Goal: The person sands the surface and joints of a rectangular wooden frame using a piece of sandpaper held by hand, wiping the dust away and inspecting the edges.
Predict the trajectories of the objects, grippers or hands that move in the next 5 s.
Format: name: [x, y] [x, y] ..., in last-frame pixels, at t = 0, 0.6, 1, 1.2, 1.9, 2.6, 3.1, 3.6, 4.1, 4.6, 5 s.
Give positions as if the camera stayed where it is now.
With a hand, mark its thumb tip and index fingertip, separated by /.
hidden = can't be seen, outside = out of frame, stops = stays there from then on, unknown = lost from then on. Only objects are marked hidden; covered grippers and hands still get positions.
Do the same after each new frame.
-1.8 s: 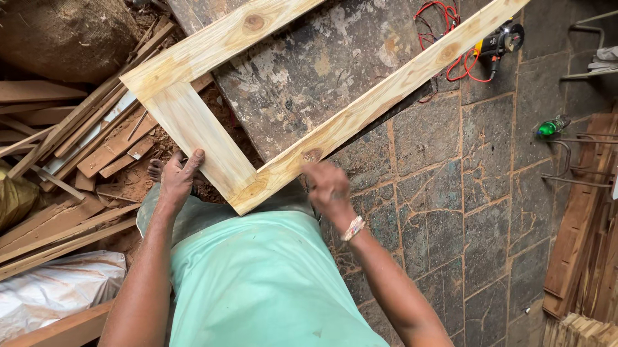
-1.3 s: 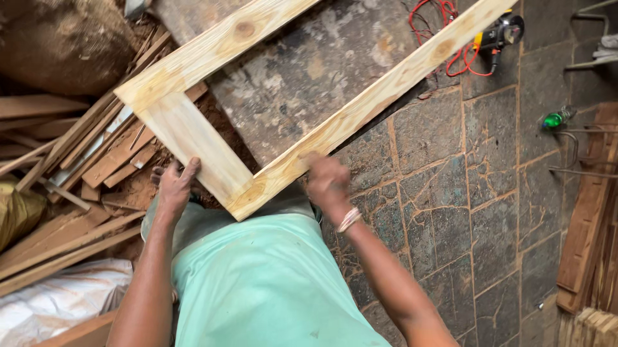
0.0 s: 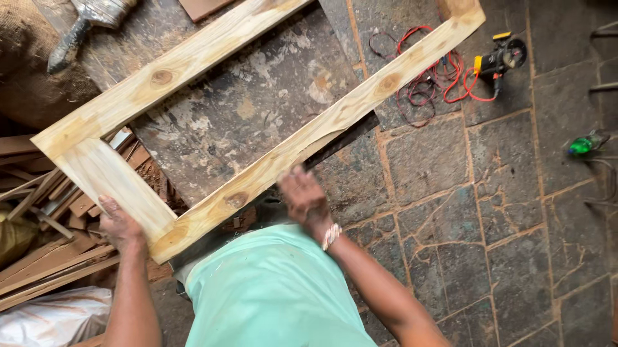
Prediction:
rectangular wooden frame: [256, 101] [253, 100] [278, 88] [294, 83] [333, 86] [310, 109] [301, 86] [312, 64] [320, 71] [317, 68] [315, 69]
dark flat scraper with putty: [290, 173] [319, 164] [339, 157] [373, 151] [398, 156] [489, 155] [497, 45] outside outside outside outside
left hand: [100, 200]/[126, 208] [101, 196]/[123, 208] [120, 195]/[134, 208] [127, 201]/[107, 216] [240, 199]/[204, 194] [309, 168]/[284, 159] [276, 71]/[239, 75] [275, 52]/[237, 74] [279, 69]/[244, 81] stops
right hand: [294, 190]/[281, 177] [301, 170]/[296, 174] [344, 165]/[334, 152] [376, 154]/[370, 139] [402, 158]/[394, 143] [504, 153]/[486, 133] [511, 49]/[502, 25] outside outside outside outside

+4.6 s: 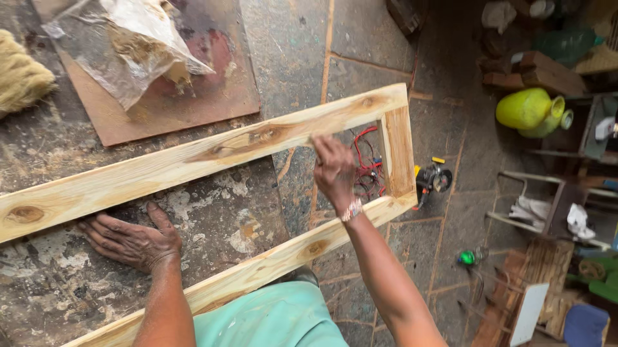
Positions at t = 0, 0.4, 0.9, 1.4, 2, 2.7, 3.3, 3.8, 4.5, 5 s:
rectangular wooden frame: [208, 210] [203, 211] [202, 217] [195, 229] [188, 235] [186, 235] [185, 236] [188, 240] [183, 237] [182, 237]
dark flat scraper with putty: [316, 141] [322, 132] [296, 151] [261, 143] [262, 149] [264, 160] [265, 157] [263, 149] [262, 146] [275, 151]
left hand: [151, 204]/[91, 213] [151, 206]/[93, 214] [150, 208]/[91, 217] [150, 208]/[94, 219] [155, 210]/[97, 220] [154, 210]/[96, 221] [158, 210]/[101, 220] [159, 211]/[101, 222] [155, 210]/[97, 219] [154, 210]/[97, 218]
right hand: [323, 142]/[314, 137] [327, 142]/[318, 133] [309, 157]/[294, 150] [279, 153]/[263, 139] [279, 166]/[256, 149] [279, 162]/[263, 153] [283, 164]/[264, 157] [279, 163]/[262, 152] [281, 157]/[264, 146] [289, 157]/[272, 148]

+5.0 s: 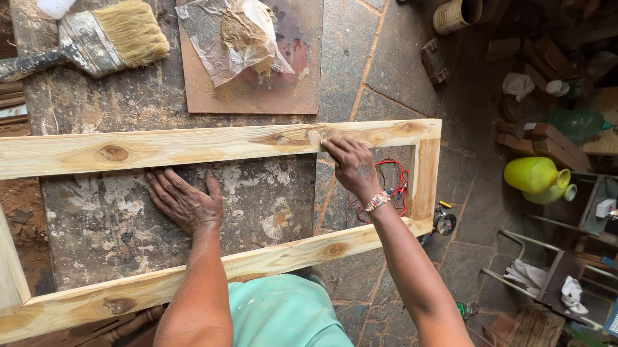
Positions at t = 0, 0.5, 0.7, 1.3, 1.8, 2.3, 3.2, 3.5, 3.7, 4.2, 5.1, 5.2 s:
rectangular wooden frame: [224, 202] [224, 202] [225, 200] [226, 187] [227, 186] [215, 194] [272, 346] [267, 330] [265, 335] [274, 328] [284, 321] [284, 321]
dark flat scraper with putty: [325, 144] [326, 135] [326, 151] [339, 223] [349, 314] [356, 321] [410, 345] [397, 339] [382, 330] [365, 240] [359, 228] [358, 227]
left hand: [208, 172]/[162, 165] [209, 169]/[162, 165] [211, 169]/[164, 163] [210, 165]/[163, 157] [223, 189]/[197, 171] [260, 270]/[249, 236] outside outside/[171, 346] outside outside outside outside
right hand: [336, 151]/[324, 140] [335, 150]/[322, 137] [337, 160]/[324, 148] [344, 235]/[339, 216] [349, 319]/[352, 303] [358, 324]/[360, 309] [409, 346]/[417, 339] [392, 342]/[401, 331] [383, 334]/[387, 320] [369, 247]/[366, 239] [344, 200]/[342, 202] [332, 208]/[334, 220]

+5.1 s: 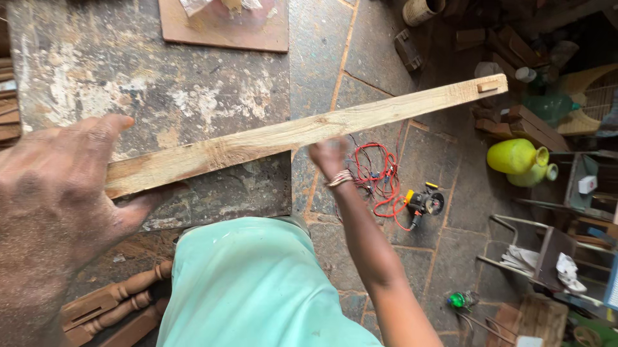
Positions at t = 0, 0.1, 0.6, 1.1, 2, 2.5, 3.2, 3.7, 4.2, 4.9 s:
rectangular wooden frame: [241, 147] [242, 146] [238, 151] [240, 152] [248, 142] [247, 144] [252, 139] [248, 139] [252, 140] [266, 147]
dark flat scraper with putty: [328, 151] [328, 152] [327, 154] hidden hidden [360, 117] hidden hidden hidden hidden
left hand: [165, 197]/[121, 127] [169, 197]/[120, 127] [177, 193]/[118, 124] [174, 199]/[120, 127] [163, 200]/[123, 121] [156, 193]/[126, 111] [162, 190]/[129, 117] [160, 187]/[125, 112] [154, 191]/[127, 114] [155, 198]/[126, 120]
right hand: [315, 137]/[314, 140] [305, 149]/[308, 161] [325, 148]/[329, 157] [338, 143]/[339, 156] [352, 115]/[360, 116] [355, 122]/[359, 116] [344, 124]/[357, 110] [357, 134]/[368, 129] [365, 145]/[365, 139] [344, 126]/[354, 125]

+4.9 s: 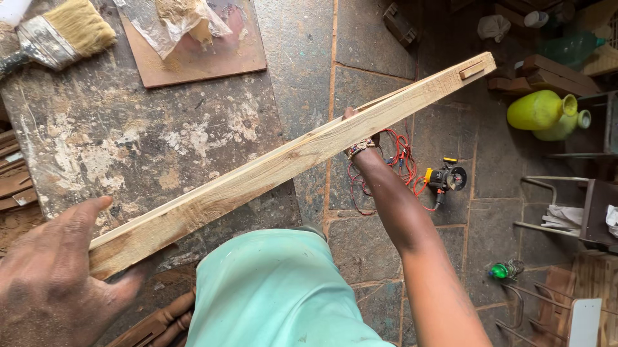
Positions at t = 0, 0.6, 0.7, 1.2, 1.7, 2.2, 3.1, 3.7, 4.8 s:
rectangular wooden frame: [246, 181] [241, 180] [244, 180] [233, 183] [230, 184] [232, 176] [228, 178] [194, 217] [144, 199]
dark flat scraper with putty: hidden hidden hidden hidden hidden [371, 135] [374, 141] [364, 189] [282, 219]
left hand: [150, 262]/[102, 202] [143, 269]/[97, 208] [147, 268]/[101, 207] [144, 263]/[87, 209] [142, 265]/[82, 216] [129, 275]/[85, 219] [123, 285]/[71, 231] [200, 327]/[110, 324] [282, 241]/[281, 230]
right hand: [334, 123]/[344, 119] [364, 141]/[354, 109] [367, 144]/[358, 115] [362, 146]/[359, 146] [353, 144]/[352, 143] [340, 124]/[349, 115] [379, 163]/[373, 130] [368, 193]/[394, 170] [301, 218]/[302, 199]

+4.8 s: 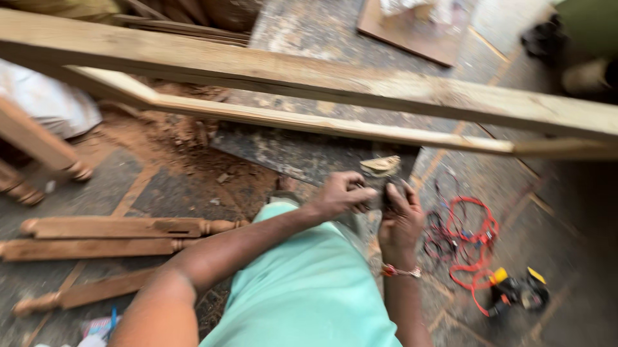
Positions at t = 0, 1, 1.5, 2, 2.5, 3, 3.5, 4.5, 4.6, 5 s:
rectangular wooden frame: [309, 96] [368, 52] [342, 39] [294, 98] [310, 120] stops
dark flat scraper with putty: [380, 180] [396, 206] [399, 204] [411, 189] [414, 194] [396, 167] [401, 159] [351, 139] [411, 172] hidden
dark flat scraper: hidden hidden hidden hidden hidden [430, 175] [441, 193] [457, 201] [460, 192] [503, 205]
left hand: [373, 192]/[370, 190] outside outside [326, 59]/[342, 33] [367, 85]/[370, 64] [390, 167]/[391, 172] [397, 168]/[395, 168] [353, 153]/[350, 152] [415, 185]/[412, 186] [366, 152]/[358, 150]
right hand: [396, 188]/[404, 177] [401, 216]/[420, 208] [404, 214]/[413, 209] [416, 196]/[417, 197] [416, 199]/[418, 201] [419, 182]/[434, 169] [436, 204]/[441, 190] [444, 215]/[453, 193] [451, 215]/[454, 189] [503, 211]/[507, 198]

